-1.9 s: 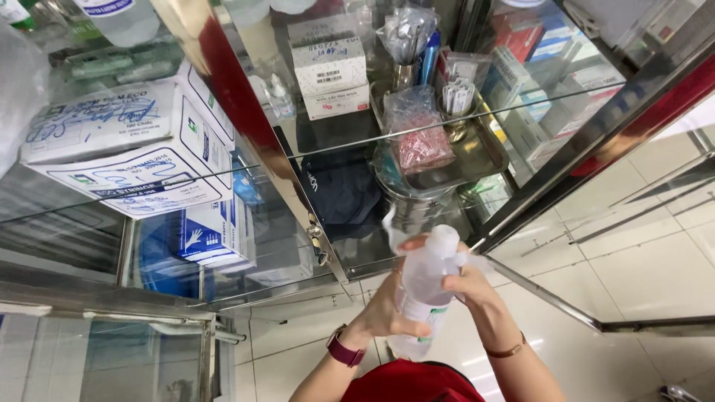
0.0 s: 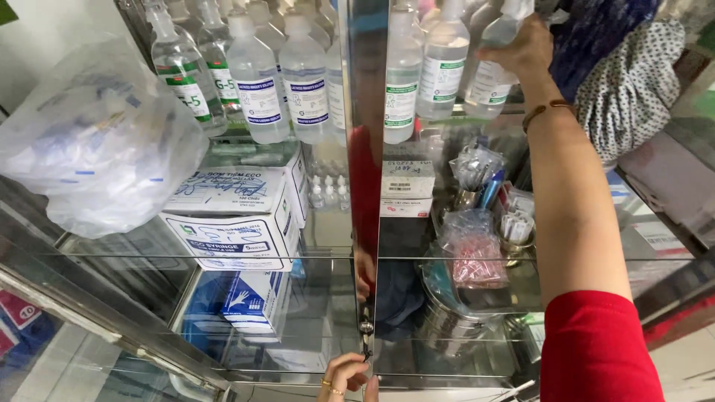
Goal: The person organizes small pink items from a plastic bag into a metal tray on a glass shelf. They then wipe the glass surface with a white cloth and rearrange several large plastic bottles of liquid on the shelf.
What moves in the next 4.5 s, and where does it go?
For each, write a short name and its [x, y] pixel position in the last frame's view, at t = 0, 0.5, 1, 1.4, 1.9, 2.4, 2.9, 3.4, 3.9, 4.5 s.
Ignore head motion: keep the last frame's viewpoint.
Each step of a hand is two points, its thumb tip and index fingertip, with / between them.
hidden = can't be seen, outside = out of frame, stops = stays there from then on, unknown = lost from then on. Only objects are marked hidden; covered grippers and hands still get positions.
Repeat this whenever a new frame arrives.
clear plastic bottle with green label: [444, 61] [437, 65] [459, 200] outside [463, 375] [469, 399] outside [465, 393] outside [491, 385]
white wiping cloth: [518, 9] [439, 10] [473, 141] [531, 362] [505, 390] [497, 401] [523, 391] [484, 376] [490, 389] outside
left hand: [372, 374]/[363, 366] [382, 375]/[374, 371] [429, 389]/[421, 374] outside/[473, 389] outside/[434, 361] outside/[454, 393] outside outside/[435, 379] outside outside/[439, 369]
right hand: [478, 55]/[514, 24] [440, 9]/[461, 2] unknown

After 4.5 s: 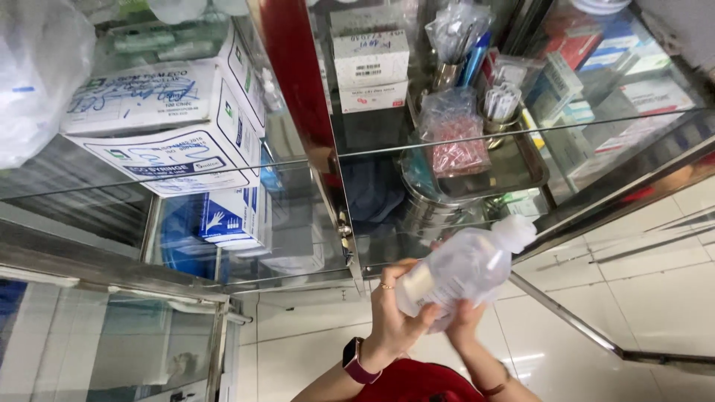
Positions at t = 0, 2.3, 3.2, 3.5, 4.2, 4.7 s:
clear plastic bottle with green label: hidden hidden [466, 327] [445, 288] [445, 270] [446, 318]
white wiping cloth: [469, 293] hidden [488, 284] [476, 264] [448, 252] [507, 279]
left hand: [433, 304]/[409, 264] [381, 302]/[375, 295] [441, 381]/[464, 316] [433, 332]/[451, 283] [459, 331]/[420, 265] [395, 334]/[474, 355]

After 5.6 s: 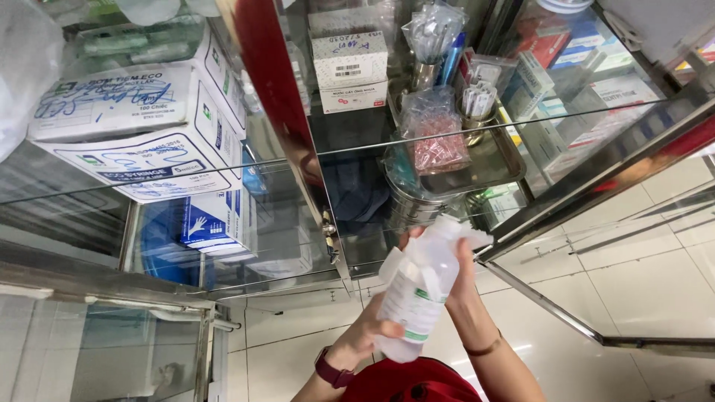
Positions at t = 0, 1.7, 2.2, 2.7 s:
clear plastic bottle with green label: [419, 290] [450, 268] hidden hidden
left hand: [398, 329]/[425, 295] [438, 331]/[417, 236] [343, 284]/[333, 251] [254, 9]/outside
right hand: [471, 242]/[420, 235] [473, 251]/[476, 216] unknown

